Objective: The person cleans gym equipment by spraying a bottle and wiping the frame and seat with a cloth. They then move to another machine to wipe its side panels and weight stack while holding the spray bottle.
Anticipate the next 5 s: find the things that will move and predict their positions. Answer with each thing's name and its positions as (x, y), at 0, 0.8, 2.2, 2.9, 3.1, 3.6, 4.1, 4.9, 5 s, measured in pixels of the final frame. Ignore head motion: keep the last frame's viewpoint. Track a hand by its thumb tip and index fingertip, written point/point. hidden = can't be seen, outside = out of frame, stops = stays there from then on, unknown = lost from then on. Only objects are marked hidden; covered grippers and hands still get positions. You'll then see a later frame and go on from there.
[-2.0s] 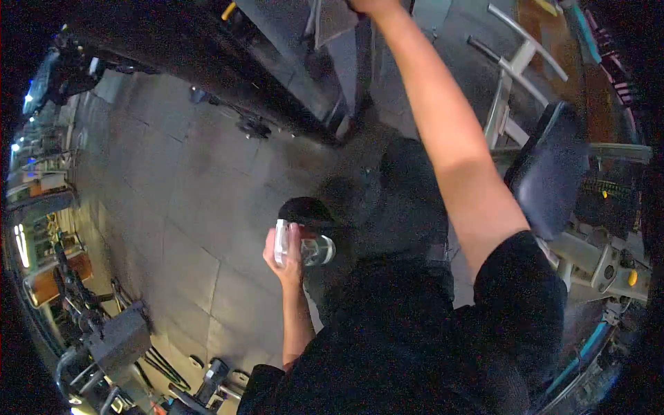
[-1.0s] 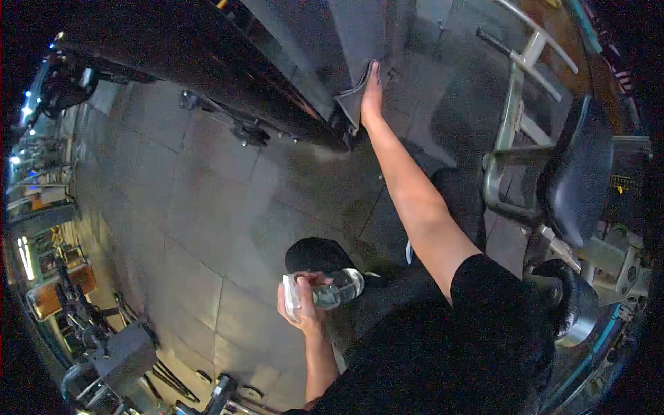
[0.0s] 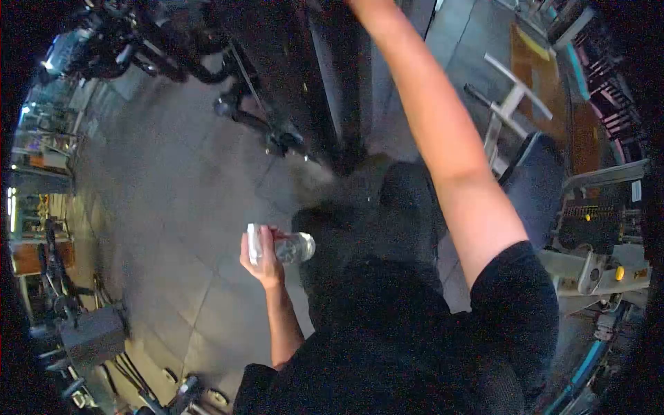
clear spray bottle: (283, 246) (304, 261) hidden (300, 264) (299, 270) (298, 272) (284, 283) (335, 148) (354, 114)
gray cleaning cloth: (343, 64) (352, 134) hidden (351, 131) (348, 137) (332, 44) hidden outside outside
left hand: (264, 227)/(267, 230) (286, 248)/(290, 249) unknown
right hand: outside (335, 141)/(363, 127) unknown

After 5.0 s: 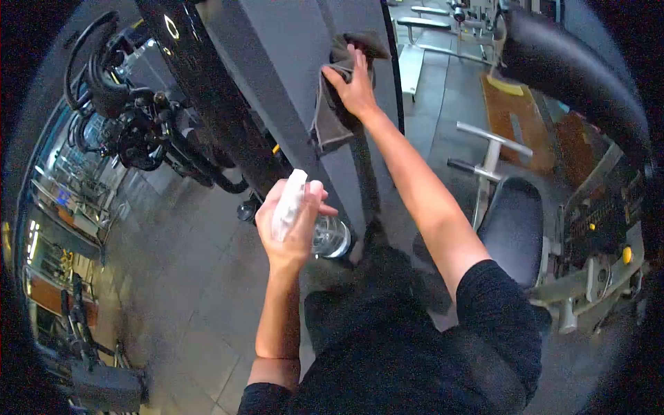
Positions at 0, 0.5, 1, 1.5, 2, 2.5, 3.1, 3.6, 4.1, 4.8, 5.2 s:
clear spray bottle: (317, 226) (288, 192) (325, 191) (322, 198) (309, 192) (306, 203) (317, 200) (309, 192) (309, 193) (310, 195) (310, 212)
gray cleaning cloth: (337, 99) outside (380, 150) (377, 211) (352, 62) outside (384, 202) (375, 71) (376, 124) (374, 180) (332, 18)
left hand: (317, 184)/(318, 189) (291, 157)/(290, 164) (322, 165)/(320, 168) (306, 180)/(301, 189) (313, 175)/(309, 181) (313, 190)/(307, 190) (294, 189)/(294, 207) (312, 183)/(306, 191) unknown
right hand: (320, 74)/(354, 48) outside (360, 155)/(385, 135) (370, 204)/(388, 188) (323, 40)/(356, 8) outside (384, 186)/(379, 190) (363, 47)/(379, 38) unknown

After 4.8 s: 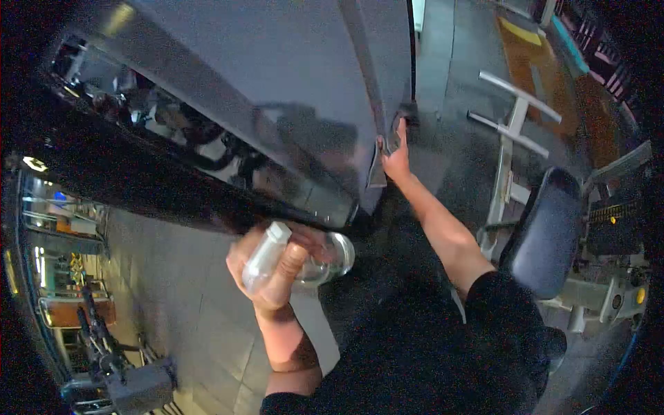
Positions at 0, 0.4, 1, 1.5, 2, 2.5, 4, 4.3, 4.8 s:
clear spray bottle: (303, 258) (306, 264) (302, 255) (308, 234) (298, 247) hidden hidden hidden (344, 346)
gray cleaning cloth: (386, 147) outside outside (397, 168) outside hidden hidden hidden (380, 173)
left hand: (305, 248)/(299, 239) (312, 255)/(286, 247) (292, 267)/(275, 256) (285, 260)/(284, 263) (281, 249)/(276, 239) unknown

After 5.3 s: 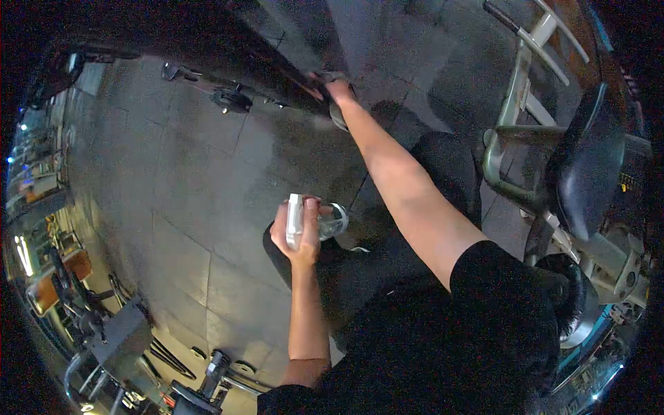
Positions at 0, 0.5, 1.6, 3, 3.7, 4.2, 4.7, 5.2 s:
left hand: (308, 202)/(311, 203) (325, 194)/(323, 195) (320, 187)/(322, 194) unknown
right hand: (309, 75)/(328, 74) (321, 80)/(332, 86) (308, 76)/(315, 75) unknown

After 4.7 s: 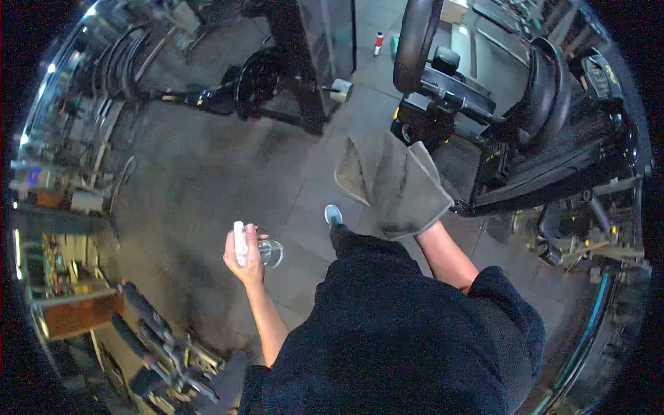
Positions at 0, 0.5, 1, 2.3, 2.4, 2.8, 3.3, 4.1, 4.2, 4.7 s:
clear spray bottle: (261, 250) (290, 110) (329, 33) outside outside outside outside outside outside (524, 23)
gray cleaning cloth: (394, 187) (357, 107) hidden hidden hidden hidden (456, 4) (480, 26) (489, 32) (510, 40)
left hand: (251, 225)/(253, 230) (296, 90)/(296, 93) (346, 22)/(343, 26) outside outside outside outside outside (495, 1)/(494, 3) (531, 27)/(530, 29)
right hand: (412, 165)/(387, 153) (379, 89)/(364, 85) unknown

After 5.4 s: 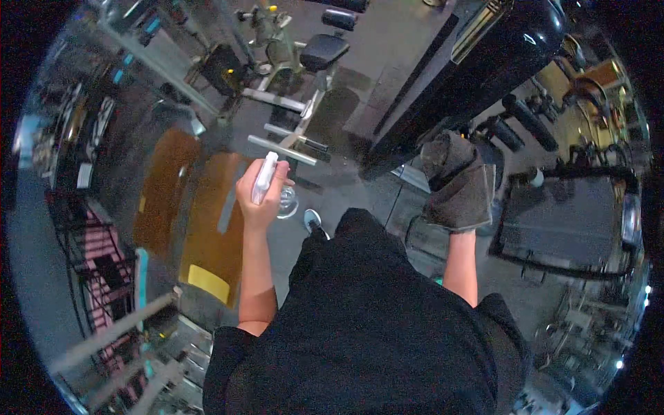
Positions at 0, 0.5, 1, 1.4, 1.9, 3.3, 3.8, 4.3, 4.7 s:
clear spray bottle: (278, 193) (271, 153) (258, 151) (261, 138) (305, 119) (364, 94) (373, 113) (348, 116) (347, 119)
gray cleaning cloth: (456, 182) (447, 203) (416, 195) (390, 236) (390, 242) (271, 176) (261, 204) (262, 201) (271, 196)
left hand: (282, 166)/(281, 168) (284, 131)/(282, 130) (268, 128)/(267, 130) (276, 121)/(274, 122) (327, 104)/(323, 106) (386, 105)/(382, 103) (399, 124)/(392, 117) (369, 127)/(362, 120) (360, 129)/(354, 122)
right hand: (488, 176)/(470, 154) (479, 204)/(465, 178) (451, 202)/(438, 179) (415, 244)/(409, 222) (416, 259)/(416, 237) (271, 202)/(291, 193) (256, 232)/(277, 223) (251, 225)/(267, 218) (268, 220)/(278, 214)

